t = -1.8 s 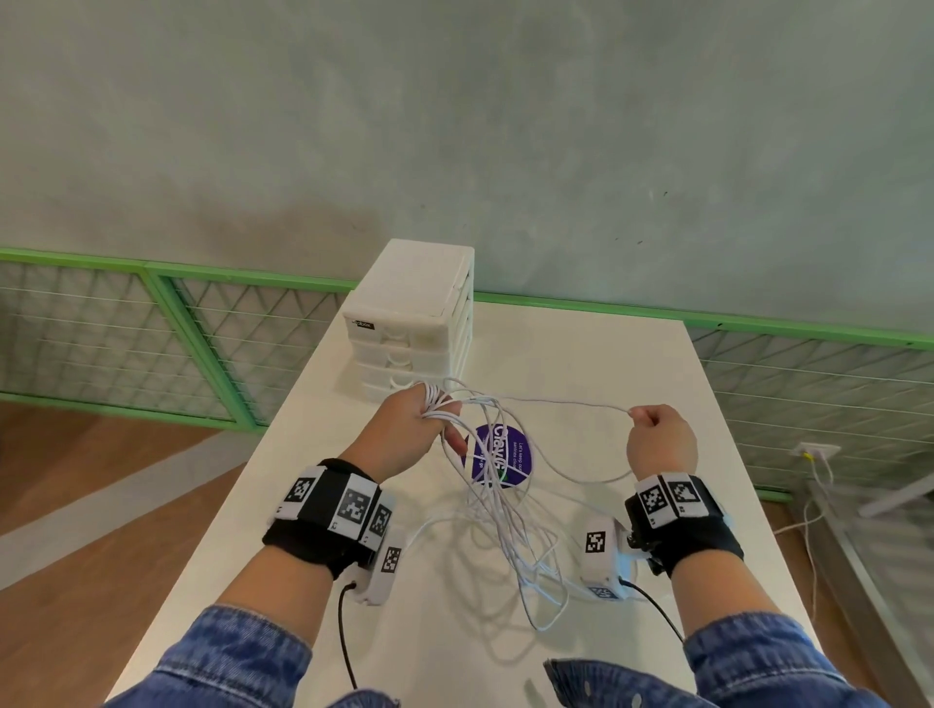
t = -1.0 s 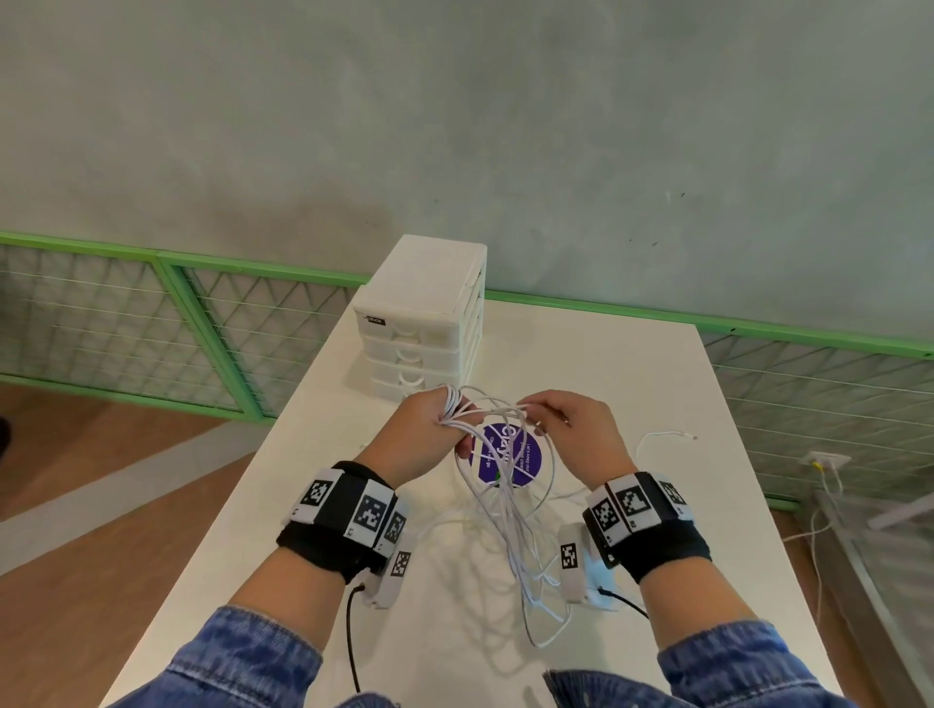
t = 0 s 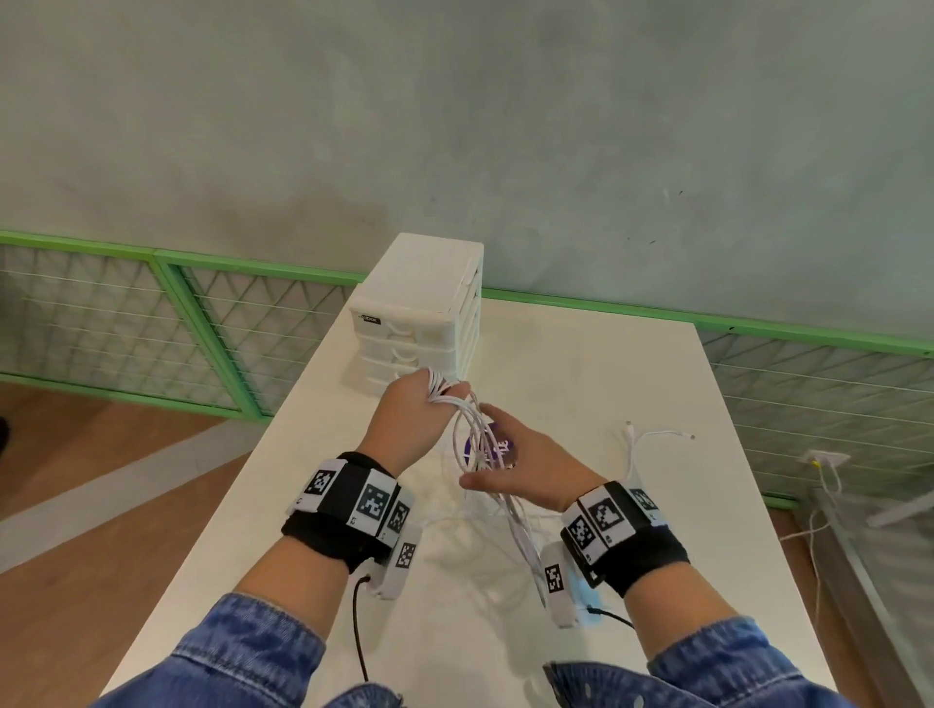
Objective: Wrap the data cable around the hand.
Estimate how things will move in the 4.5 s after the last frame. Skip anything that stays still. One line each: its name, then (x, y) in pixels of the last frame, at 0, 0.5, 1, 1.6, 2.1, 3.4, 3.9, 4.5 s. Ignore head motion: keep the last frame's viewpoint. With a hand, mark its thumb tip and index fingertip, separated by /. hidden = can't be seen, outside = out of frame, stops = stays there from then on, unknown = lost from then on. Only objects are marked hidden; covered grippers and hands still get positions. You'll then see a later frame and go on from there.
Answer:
bunch of white data cables: (479, 438) (482, 436) (481, 394) (509, 385) (496, 376) (449, 402) (497, 437) (516, 419)
left hand: (465, 382)/(443, 409) (464, 374)/(455, 393) (459, 350)/(444, 376) (455, 326)/(432, 350) (489, 349)/(474, 373) (378, 239)/(432, 263) (518, 456)/(471, 457) (534, 386)/(480, 430)
right hand: (460, 477)/(472, 410) (478, 428)/(497, 364) (504, 427)/(507, 400) (524, 458)/(545, 378) (492, 388)/(495, 335) (478, 473)/(474, 480) (525, 424)/(513, 424) (515, 428)/(507, 423)

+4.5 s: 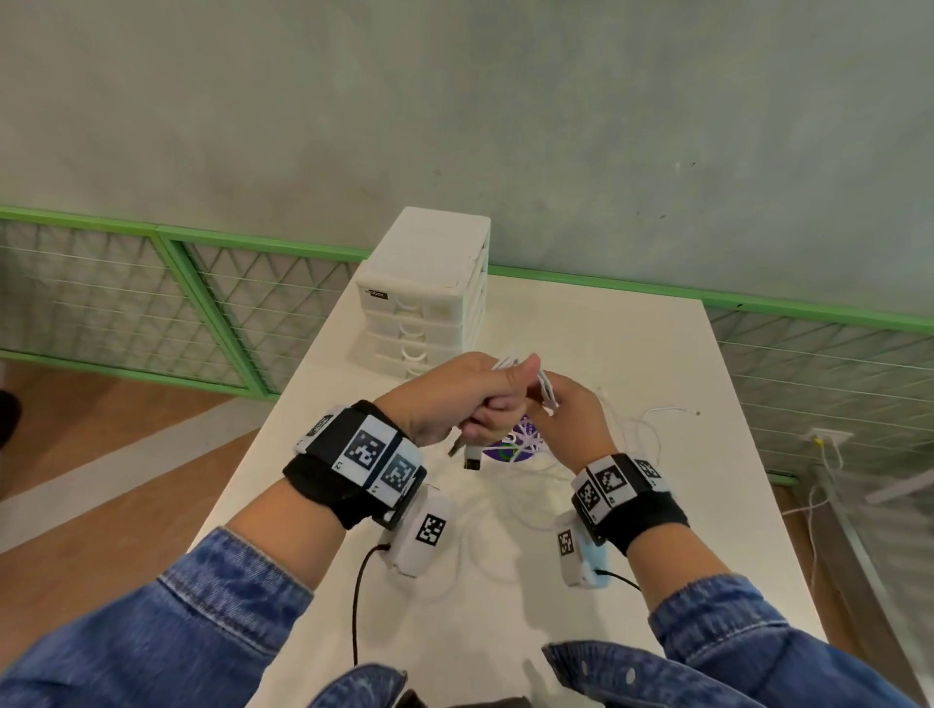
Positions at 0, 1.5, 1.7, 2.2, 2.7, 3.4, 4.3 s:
bunch of white data cables: (525, 391) (465, 398) (484, 419) (497, 367) (420, 333) (499, 377) (493, 382)
left hand: (545, 358)/(491, 400) (471, 270)/(440, 331) (544, 300)/(499, 357) (458, 200)/(522, 254) (406, 190)/(431, 193) (516, 367)/(481, 400) (471, 343)/(447, 387)
right hand: (524, 401)/(515, 397) (587, 389)/(603, 358) (484, 362)/(486, 313) (482, 386)/(475, 402) (481, 425)/(469, 415) (522, 388)/(541, 379) (566, 395)/(564, 373)

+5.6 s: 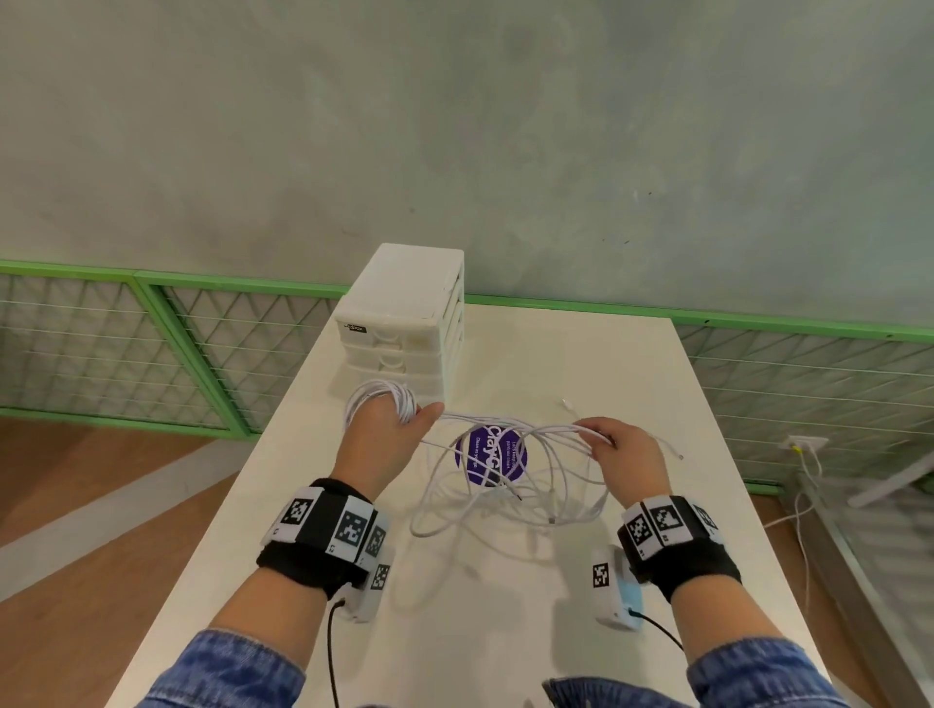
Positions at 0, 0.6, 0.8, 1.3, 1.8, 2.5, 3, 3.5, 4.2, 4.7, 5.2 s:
bunch of white data cables: (482, 435) (470, 434) (474, 439) (468, 460) (477, 447) (474, 442) (464, 444) (463, 447) (490, 431) (497, 430) (480, 396)
left hand: (439, 400)/(407, 433) (453, 389)/(430, 426) (447, 404)/(421, 437) (479, 424)/(443, 454) (489, 434)/(447, 463) (451, 398)/(430, 437) (398, 382)/(388, 421) (396, 375)/(381, 413) (516, 459)/(465, 459) (511, 388)/(491, 453) (471, 322)/(492, 400)
right hand: (588, 438)/(570, 431) (519, 473)/(516, 466) (546, 448)/(542, 437) (493, 471)/(490, 457) (514, 438)/(505, 433) (511, 430)/(511, 421) (637, 434)/(629, 424) (632, 474)/(626, 457) (515, 423)/(489, 410) (494, 427)/(487, 435) (464, 459)/(463, 473)

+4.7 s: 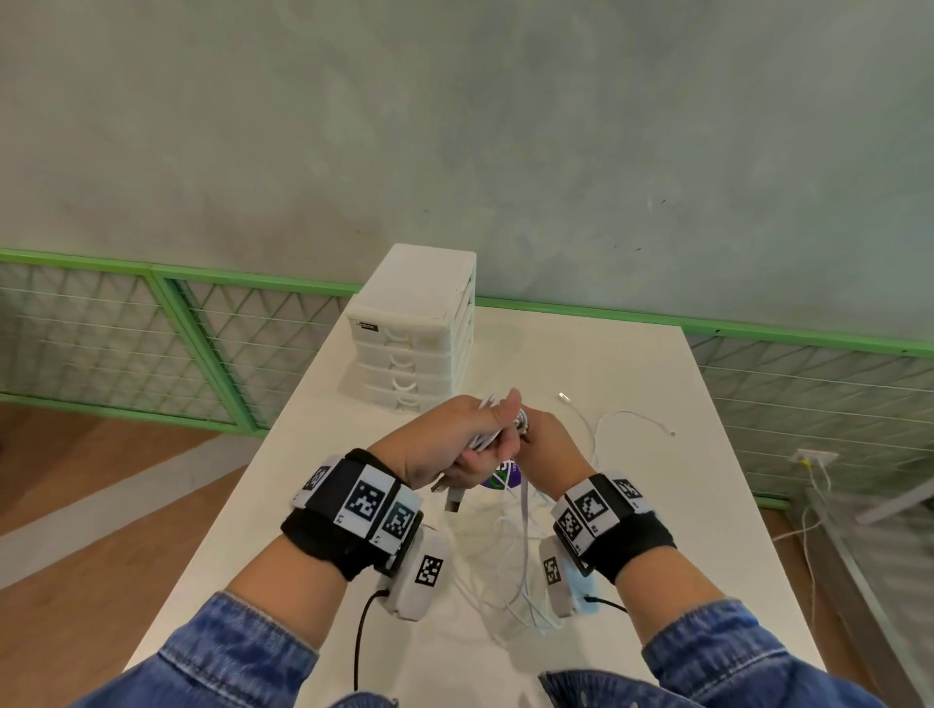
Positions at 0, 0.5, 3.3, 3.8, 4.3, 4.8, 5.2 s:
bunch of white data cables: (508, 431) (492, 397) (501, 411) (409, 325) (491, 418) (490, 406) (490, 418)
left hand: (524, 389)/(502, 454) (487, 323)/(506, 400) (505, 341)/(524, 407) (429, 278)/(444, 311) (522, 427)/(490, 447) (512, 389)/(497, 431) (495, 387)/(482, 431)
right hand: (504, 429)/(497, 436) (473, 460)/(472, 474) (486, 464)/(464, 452) (454, 506)/(463, 512) (516, 411)/(501, 396) (517, 405)/(486, 390) (509, 415)/(494, 416)

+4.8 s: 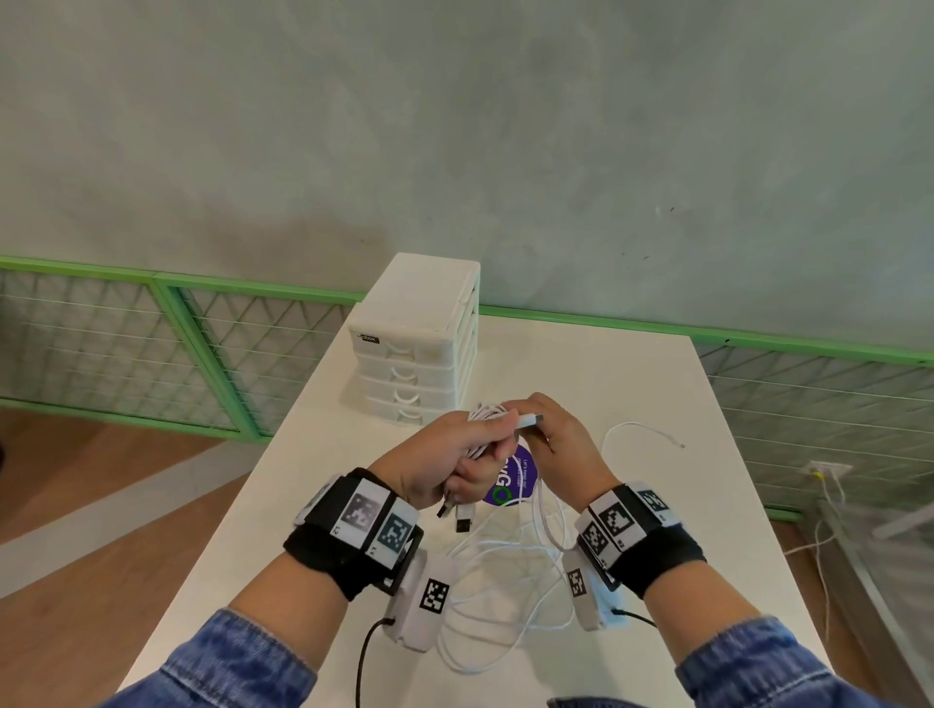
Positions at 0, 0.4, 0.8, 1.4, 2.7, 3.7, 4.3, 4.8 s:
bunch of white data cables: (493, 426) (493, 439) (498, 440) (442, 386) (432, 382) (496, 435) (518, 441) (473, 426)
left hand: (515, 411)/(500, 455) (498, 407)/(484, 453) (496, 404)/(490, 452) (402, 287)/(425, 326) (464, 385)/(428, 411) (532, 431)/(493, 469) (558, 458)/(514, 477) (443, 328)/(477, 355)
right hand: (521, 423)/(489, 408) (513, 434)/(497, 436) (525, 446)/(496, 438) (486, 510)/(465, 507) (528, 487)/(549, 424) (532, 435)/(515, 423) (542, 450)/(519, 452) (479, 501)/(482, 509)

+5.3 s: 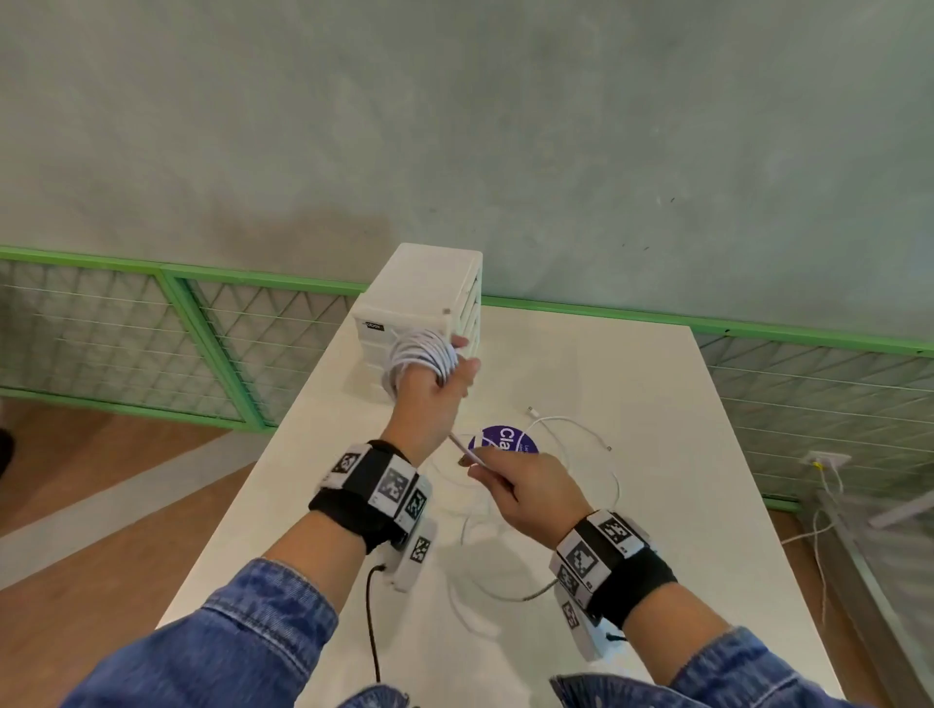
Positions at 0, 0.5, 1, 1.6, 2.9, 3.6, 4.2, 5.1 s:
bunch of white data cables: (426, 358) (498, 421) (429, 367) (505, 408) (469, 403) (394, 371) (465, 404) (431, 404)
left hand: (467, 360)/(465, 348) (529, 437)/(501, 444) (422, 327)/(415, 356) (530, 431)/(499, 447) (519, 418)/(474, 453) (415, 368)/(395, 389) (480, 396)/(466, 416) (444, 400)/(423, 422)
right hand: (476, 467)/(462, 460) (528, 418)/(526, 419) (573, 473)/(587, 456) (547, 386)/(511, 373) (520, 439)/(504, 441) (581, 436)/(577, 426) (583, 374)/(565, 389) (590, 392)/(595, 386)

